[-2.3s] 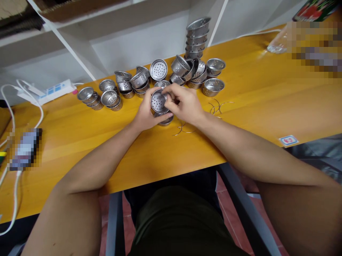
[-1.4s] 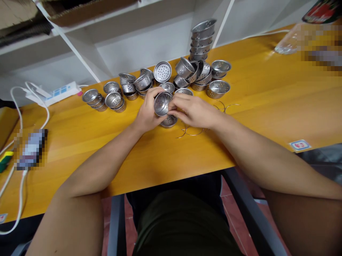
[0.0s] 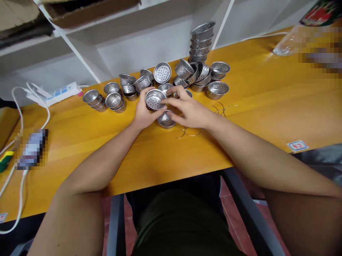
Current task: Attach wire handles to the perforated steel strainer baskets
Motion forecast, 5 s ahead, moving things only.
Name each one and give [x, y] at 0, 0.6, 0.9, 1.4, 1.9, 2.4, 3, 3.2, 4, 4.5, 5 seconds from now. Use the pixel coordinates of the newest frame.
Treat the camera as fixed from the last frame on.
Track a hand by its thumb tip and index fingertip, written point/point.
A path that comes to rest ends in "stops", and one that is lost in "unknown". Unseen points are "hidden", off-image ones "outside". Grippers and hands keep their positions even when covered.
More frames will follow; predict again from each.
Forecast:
perforated steel strainer basket: [166, 119] [166, 119] [166, 119] [166, 119] [166, 118] [162, 104] [161, 106] [163, 108] [166, 111] stops
curved wire handle: hidden hidden hidden hidden hidden [182, 103] [178, 98] [172, 99] [172, 103] [172, 104] [171, 108]
left hand: [167, 109]/[154, 89] [158, 108]/[150, 93] [157, 107]/[148, 94] [156, 103]/[152, 102] [171, 131]/[170, 110] [167, 116]/[159, 94] [170, 121]/[160, 95] [172, 123]/[163, 98] [175, 125]/[167, 101] [175, 125]/[167, 100] [179, 126]/[168, 99]
right hand: [166, 114]/[157, 104] [183, 93]/[178, 89] [181, 106]/[181, 106] [182, 108]/[187, 110] [186, 116]/[185, 117] [181, 112]/[180, 105] [173, 104]/[175, 97] [167, 106]/[165, 100] [167, 103]/[165, 101] [168, 104]/[166, 103] [169, 112]/[165, 111]

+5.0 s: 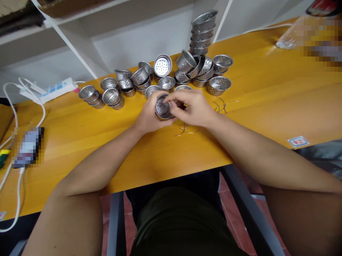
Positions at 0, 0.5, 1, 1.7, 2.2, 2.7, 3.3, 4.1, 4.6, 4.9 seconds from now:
perforated steel strainer basket: [164, 107] [165, 108] [164, 105] [163, 105] [161, 104] [156, 100] [184, 73] [196, 49] [185, 66] [162, 98]
curved wire handle: [171, 104] [171, 109] [169, 106] [168, 106] [165, 104] [158, 98] [184, 70] [201, 44] hidden hidden
left hand: [178, 123]/[168, 95] [175, 127]/[169, 96] [174, 122]/[167, 92] [176, 118]/[165, 92] [170, 120]/[162, 92] [168, 111]/[159, 92] [159, 99]/[149, 88] [157, 101]/[153, 93] [166, 106]/[164, 98] [169, 111]/[160, 87]
right hand: [169, 108]/[164, 107] [172, 118]/[174, 118] [169, 114]/[169, 114] [168, 113]/[168, 113] [169, 114]/[163, 107] [168, 112]/[158, 103] [183, 87]/[185, 84] [197, 69]/[191, 66] [186, 85]/[175, 80] [169, 108]/[164, 105]

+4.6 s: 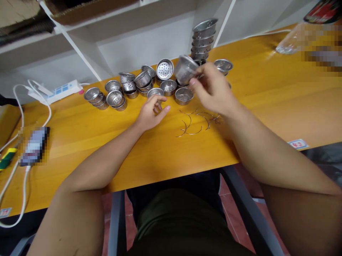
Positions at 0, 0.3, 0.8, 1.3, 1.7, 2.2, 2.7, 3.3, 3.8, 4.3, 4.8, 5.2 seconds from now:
perforated steel strainer basket: [156, 94] [156, 94] [156, 94] [156, 94] [156, 94] [156, 94] [156, 94] [167, 100] [167, 104] [161, 103] [155, 102] hidden
perforated steel strainer basket: [186, 70] [164, 100] [139, 82] [143, 85] [134, 79] [145, 84] [153, 96] [153, 87] [161, 95] [158, 95] [154, 93] [153, 89]
perforated steel strainer basket: [184, 96] [184, 96] [182, 96] [172, 91] [186, 76] [186, 97] [186, 92] [186, 92] [186, 92] [186, 92] [188, 95] [167, 100]
left hand: [168, 108]/[166, 100] [171, 113]/[162, 89] [144, 91]/[131, 76] [152, 96]/[136, 80] [136, 86]/[128, 78] [144, 91]/[141, 83] [152, 95]/[151, 90] [160, 101]/[144, 77] [164, 107]/[153, 84] [162, 107]/[153, 89] [161, 105]/[144, 85] [171, 118]/[160, 85]
right hand: [187, 88]/[177, 83] [171, 109]/[166, 107] [180, 104]/[187, 101] [179, 101]/[175, 99] [184, 93]/[185, 86] [184, 106]/[191, 100] [170, 110]/[163, 98] [174, 106]/[171, 107] [171, 106]/[169, 104] [167, 105]/[165, 97] [192, 101]/[191, 98] [172, 110]/[169, 114]

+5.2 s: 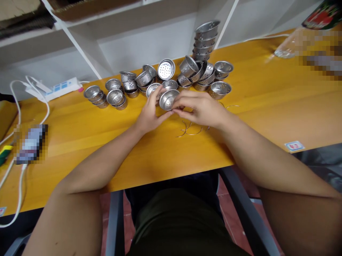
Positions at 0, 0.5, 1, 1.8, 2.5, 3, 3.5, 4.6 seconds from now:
perforated steel strainer basket: [169, 100] [167, 101] [169, 103] [168, 103] [162, 102] [166, 101] [167, 103] [169, 103]
curved wire handle: hidden hidden hidden [186, 115] [190, 93] [184, 87] [186, 83] [179, 99]
left hand: [172, 118]/[162, 85] [170, 117]/[164, 89] [172, 119]/[163, 90] [165, 122]/[160, 87] [170, 118]/[159, 90] [163, 117]/[162, 92] [165, 120]/[163, 94] [172, 122]/[167, 94]
right hand: [173, 110]/[170, 114] [193, 114]/[192, 115] [186, 115]/[186, 114] [187, 119]/[184, 117] [189, 97]/[183, 98] [176, 83]/[175, 86] [185, 83]/[175, 77] [174, 96]/[174, 94]

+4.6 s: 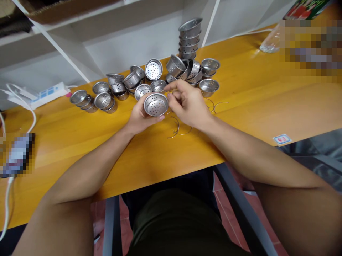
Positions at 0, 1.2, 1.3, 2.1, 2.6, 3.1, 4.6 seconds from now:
curved wire handle: [167, 100] [167, 101] [167, 101] [166, 102] [167, 102] [167, 102] [161, 109]
right hand: [161, 98]/[162, 95] [161, 103]/[161, 101] [163, 103]/[161, 101] [164, 103]/[160, 102] [165, 103]/[161, 103] [164, 102]/[161, 102] [162, 116]/[165, 116]

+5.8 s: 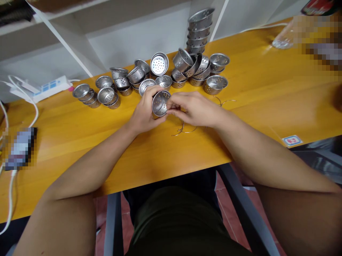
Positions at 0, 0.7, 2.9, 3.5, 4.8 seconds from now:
perforated steel strainer basket: [161, 104] [156, 101] [171, 95] [170, 91] [170, 91]
short stack of steel strainer baskets: hidden hidden [82, 64] [161, 110] [166, 110]
curved wire handle: [166, 105] [161, 99] hidden hidden hidden
left hand: [169, 120]/[163, 90] [166, 116]/[154, 88] [91, 89]/[67, 41] [166, 125]/[159, 102] [169, 126]/[164, 108]
right hand: [167, 112]/[169, 113] [169, 106]/[162, 104] [175, 102]/[178, 92] [157, 117]/[158, 106] [168, 120]/[165, 104]

